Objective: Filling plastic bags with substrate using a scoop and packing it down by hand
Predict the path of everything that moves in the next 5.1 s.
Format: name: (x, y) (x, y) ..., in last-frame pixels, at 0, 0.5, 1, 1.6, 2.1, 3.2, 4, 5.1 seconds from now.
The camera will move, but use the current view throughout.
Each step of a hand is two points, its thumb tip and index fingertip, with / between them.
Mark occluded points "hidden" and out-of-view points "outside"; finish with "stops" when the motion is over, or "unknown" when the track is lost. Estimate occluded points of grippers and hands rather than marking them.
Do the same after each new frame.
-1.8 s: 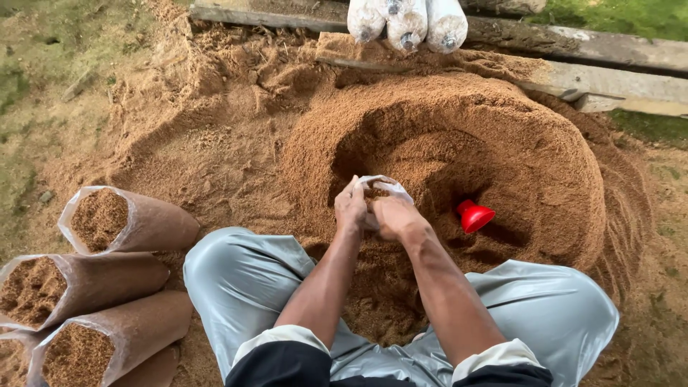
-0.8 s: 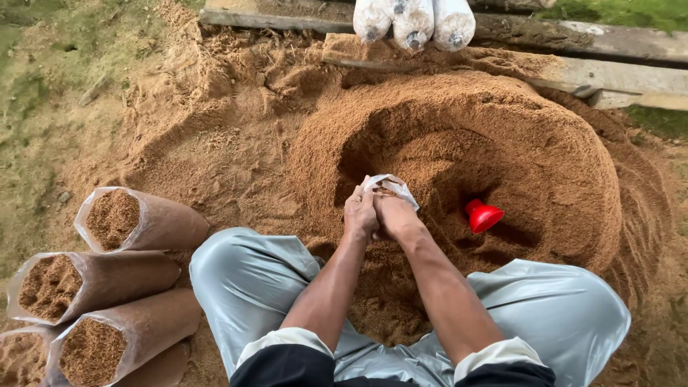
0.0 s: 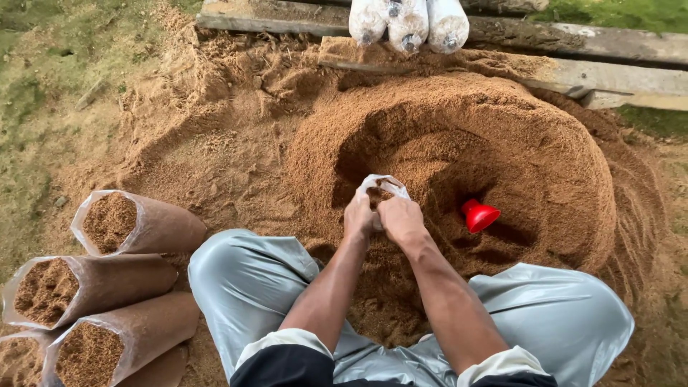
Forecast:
red plastic scoop: (479, 215) (479, 215) (472, 213) (450, 213) (465, 224) (434, 170) (450, 187) (455, 225)
left hand: (367, 193)/(364, 185) (368, 187)/(360, 188) (380, 203)/(369, 204) (377, 197)/(369, 200) (363, 194)/(359, 193) (372, 179)/(364, 174) (358, 186)/(355, 177) (357, 189)/(357, 190)
right hand: (387, 214)/(388, 222) (386, 211)/(374, 206) (483, 224)/(485, 204) (456, 212)/(471, 214) (464, 220)/(481, 220) (441, 170)/(446, 164) (441, 193)/(462, 181) (394, 216)/(382, 206)

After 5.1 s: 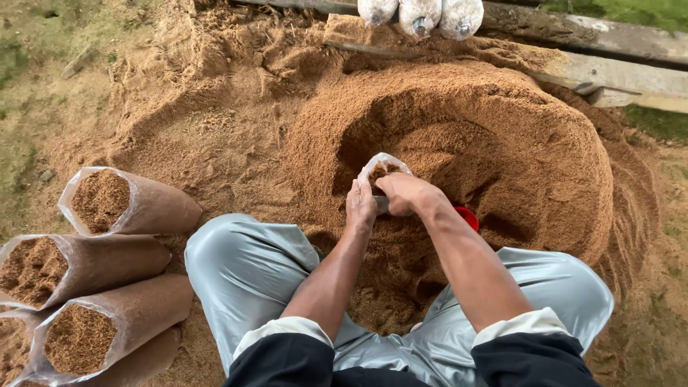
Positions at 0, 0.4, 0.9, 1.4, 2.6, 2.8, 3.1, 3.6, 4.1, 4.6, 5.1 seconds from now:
red plastic scoop: (466, 219) (466, 219) (466, 219) (466, 219) (466, 219) (466, 219) (466, 219) (454, 223) (462, 208) (450, 199) (464, 202)
left hand: (364, 181)/(362, 182) (364, 181)/(365, 179) (361, 186)/(362, 172) (365, 181)/(365, 170) (371, 184)/(366, 176) (377, 179)/(366, 178) (373, 178)/(364, 177) (365, 176)/(363, 165) (365, 174)/(364, 164) (365, 170)/(362, 160) (358, 173)/(357, 168)
right hand: (398, 210)/(386, 200) (388, 211)/(380, 202) (386, 210)/(378, 201) (391, 216)/(381, 215) (389, 200)/(388, 188) (384, 204)/(383, 198) (388, 207)/(380, 189) (474, 228)/(473, 214) (471, 219)/(472, 210) (463, 201)/(476, 199) (470, 214)/(476, 208)

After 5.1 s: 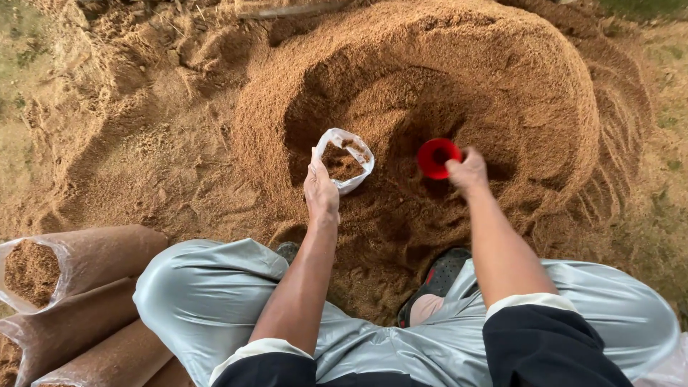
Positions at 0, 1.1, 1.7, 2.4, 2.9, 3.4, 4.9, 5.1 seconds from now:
red plastic scoop: (439, 158) (456, 120) (574, 232) (464, 146) (579, 206) (564, 184) (579, 162) (567, 146)
right hand: (448, 168)/(455, 159) (456, 129)/(466, 109) (576, 232)/(585, 253) (460, 155)/(469, 130) (563, 205)/(592, 212) (550, 183)/(565, 181) (570, 162)/(579, 159) (566, 144)/(567, 134)

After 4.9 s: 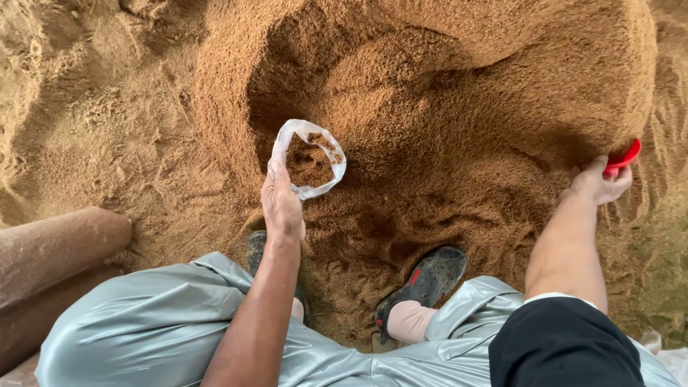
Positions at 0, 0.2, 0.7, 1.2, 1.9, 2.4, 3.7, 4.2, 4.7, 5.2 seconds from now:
clear plastic bag of substrate: (308, 160) (311, 160) (320, 147) (323, 142) (310, 161) (316, 158) (319, 152) (317, 155) (301, 168) (308, 161)
red plastic scoop: (621, 159) (612, 141) (527, 88) (562, 155) (479, 171) (450, 172) (408, 119) (407, 126) stops
left hand: (277, 162)/(284, 145) (280, 164)/(287, 145) (282, 158)/(288, 144) (290, 154)/(288, 148) (274, 164)/(280, 150) (283, 162)/(281, 140) (284, 154)/(284, 134) (277, 162)/(276, 142) (268, 170)/(270, 149) (269, 171)/(269, 150)
right hand: (610, 157)/(622, 154) (611, 137)/(615, 124) (501, 92)/(535, 71) (538, 151)/(587, 157) (470, 163)/(489, 164) (446, 170)/(461, 163) (397, 128)/(413, 100) (347, 148)/(359, 145) (315, 203)/(298, 177) (327, 197)/(308, 176)

